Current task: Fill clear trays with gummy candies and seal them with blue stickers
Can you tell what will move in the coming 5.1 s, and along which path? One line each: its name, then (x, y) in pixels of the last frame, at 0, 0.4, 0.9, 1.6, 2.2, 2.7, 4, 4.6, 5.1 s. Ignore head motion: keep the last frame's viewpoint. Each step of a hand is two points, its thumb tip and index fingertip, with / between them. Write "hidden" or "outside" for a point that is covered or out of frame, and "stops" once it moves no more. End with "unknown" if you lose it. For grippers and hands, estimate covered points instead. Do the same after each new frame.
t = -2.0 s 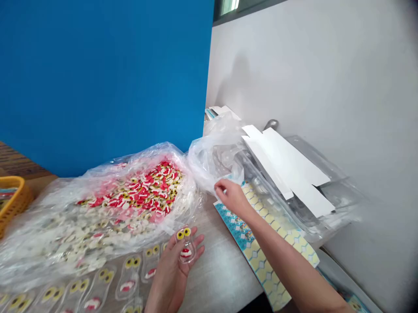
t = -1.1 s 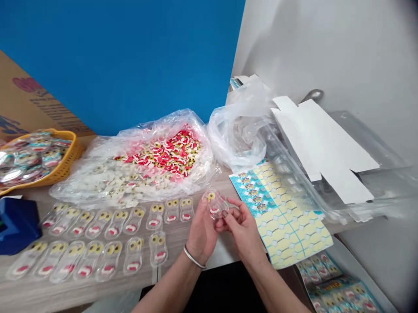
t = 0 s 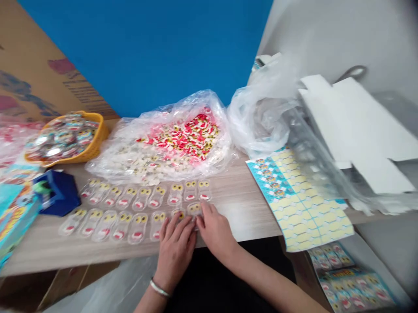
clear plastic candy tray: hidden hidden hidden (270, 161) (203, 181) (195, 172) (194, 162) (190, 162) (190, 163)
left hand: (194, 235)/(199, 224) (206, 227)/(211, 219) (248, 203)/(255, 200) (255, 207)/(257, 203) (203, 170)/(202, 169) (193, 164)/(194, 164) (194, 152)/(194, 153) stops
right hand: (199, 218)/(197, 207) (253, 175)/(251, 175) (253, 138)/(255, 136) (274, 164)/(271, 164) (220, 149)/(215, 148) (209, 134)/(207, 135) (196, 155)/(193, 158) (202, 137)/(201, 139) (206, 141)/(201, 139)

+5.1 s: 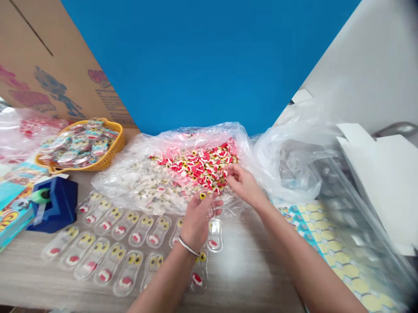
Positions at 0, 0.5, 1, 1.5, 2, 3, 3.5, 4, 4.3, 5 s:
clear plastic candy tray: (207, 204) (218, 214) (220, 216) (221, 217) (218, 217) (260, 245) (255, 232) (261, 238) (260, 252) (235, 232)
clear plastic tray lid: hidden hidden hidden hidden hidden hidden (307, 176) (268, 235) (262, 254) (236, 233)
yellow gummy eyes: (206, 196) (220, 203) (221, 205) (223, 206) (220, 209) (258, 231) (253, 219) (260, 230) (258, 236) (234, 225)
red and white gummy mouth: (227, 175) (217, 222) (220, 227) (220, 227) (218, 226) (259, 258) (255, 244) (261, 257) (264, 266) (235, 242)
left hand: (215, 193)/(212, 193) (220, 201)/(224, 202) (222, 204)/(225, 201) (222, 204)/(225, 203) (226, 206)/(226, 203) (270, 237)/(268, 230) (265, 225)/(262, 219) (257, 219)/(271, 221) (269, 243)/(264, 227) (229, 251)/(232, 240)
right hand: (228, 177)/(222, 173) (223, 224)/(217, 228) (229, 212)/(222, 209) (227, 212)/(224, 211) (227, 212)/(221, 210) (311, 192)/(311, 183) (314, 178)/(306, 177) (269, 253)/(262, 240) (273, 272)/(269, 261) (240, 234)/(240, 226)

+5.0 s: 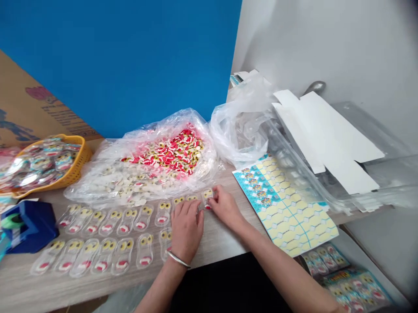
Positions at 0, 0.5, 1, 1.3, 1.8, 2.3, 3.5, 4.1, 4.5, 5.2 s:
clear plastic candy tray: hidden hidden hidden hidden (344, 185) (231, 220) (233, 222) (230, 212) (222, 193) (219, 192)
clear plastic candy tray: hidden hidden hidden hidden hidden hidden hidden hidden (237, 190) (232, 180)
left hand: (200, 211)/(203, 203) (211, 210)/(211, 202) unknown
right hand: (211, 198)/(211, 193) (249, 197)/(249, 196) (347, 175)/(340, 176) (327, 178)/(323, 173) (352, 198)/(360, 207) (238, 218)/(236, 219) (254, 270)/(245, 256) (233, 207)/(232, 211) (238, 185)/(241, 190) (239, 179)/(237, 181)

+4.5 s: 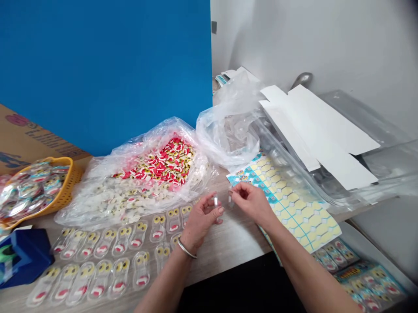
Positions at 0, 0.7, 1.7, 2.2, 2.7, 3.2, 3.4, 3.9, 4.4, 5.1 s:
clear plastic candy tray: (215, 203) (212, 202) (157, 191) (161, 189) (162, 188) (166, 190) stops
clear plastic candy tray: (229, 199) (225, 188) hidden hidden hidden hidden hidden hidden hidden hidden
left hand: (225, 208)/(218, 194) (219, 203)/(212, 193) (158, 185)/(161, 183) (162, 182)/(165, 181) (163, 181)/(166, 180) (153, 179)/(170, 178) (163, 182)/(172, 182) unknown
right hand: (230, 194)/(234, 198) (231, 186)/(230, 189) (184, 163)/(183, 164) (183, 159)/(185, 158) (182, 168)/(181, 169) (168, 182)/(166, 187) (170, 184)/(169, 184) (170, 185)/(166, 186) (176, 177)/(173, 179) (180, 165)/(179, 165)

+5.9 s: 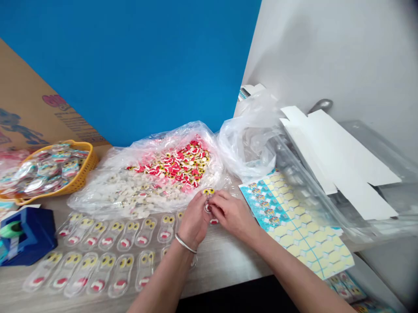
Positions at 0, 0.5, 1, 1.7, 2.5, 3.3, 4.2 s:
clear plastic candy tray: (209, 201) (212, 210) (212, 208) (225, 202) (234, 245) (203, 238) (205, 249)
clear plastic candy tray: hidden hidden hidden hidden hidden (237, 196) (185, 200)
clear plastic tray lid: hidden hidden hidden (267, 174) (234, 245) (203, 238) (205, 249)
yellow gummy eyes: (209, 191) (213, 202) (215, 199) (226, 192) (235, 238) (207, 235) (200, 235)
red and white gummy mouth: (208, 207) (217, 218) (219, 215) (231, 208) (236, 256) hidden (204, 257)
left hand: (213, 194)/(213, 193) (222, 212)/(218, 201) (223, 208)/(221, 200) (223, 192)/(229, 193) (239, 250)/(236, 240) (218, 264)/(220, 252) (182, 186)/(181, 184)
right hand: (213, 207)/(208, 210) (246, 213)/(239, 210) (272, 177)/(266, 173) (275, 166)/(271, 170) (238, 238)/(235, 237) (259, 219)/(259, 214) (200, 170)/(199, 171)

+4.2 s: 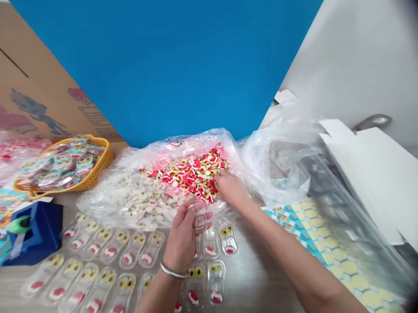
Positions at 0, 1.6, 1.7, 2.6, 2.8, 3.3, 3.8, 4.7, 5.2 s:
clear plastic candy tray: (199, 217) (207, 218) (205, 218) (216, 222) (225, 230) (239, 243) (235, 238) (243, 236) (251, 238)
clear plastic tray lid: hidden hidden hidden hidden hidden hidden hidden (304, 183) (267, 245)
yellow gummy eyes: hidden (202, 210) (200, 209) (216, 215) (229, 226) (247, 241) (242, 233) (253, 229) (261, 239)
red and white gummy mouth: hidden hidden hidden (215, 236) (227, 245) (252, 261) (248, 255) (257, 252) hidden
right hand: (218, 183)/(216, 184) (209, 211)/(205, 211) (213, 203)/(207, 202) (222, 239)/(217, 242) (235, 250)/(228, 248) (266, 243)/(263, 238) (262, 235)/(266, 228) (309, 189)/(301, 186) (264, 269)/(259, 253)

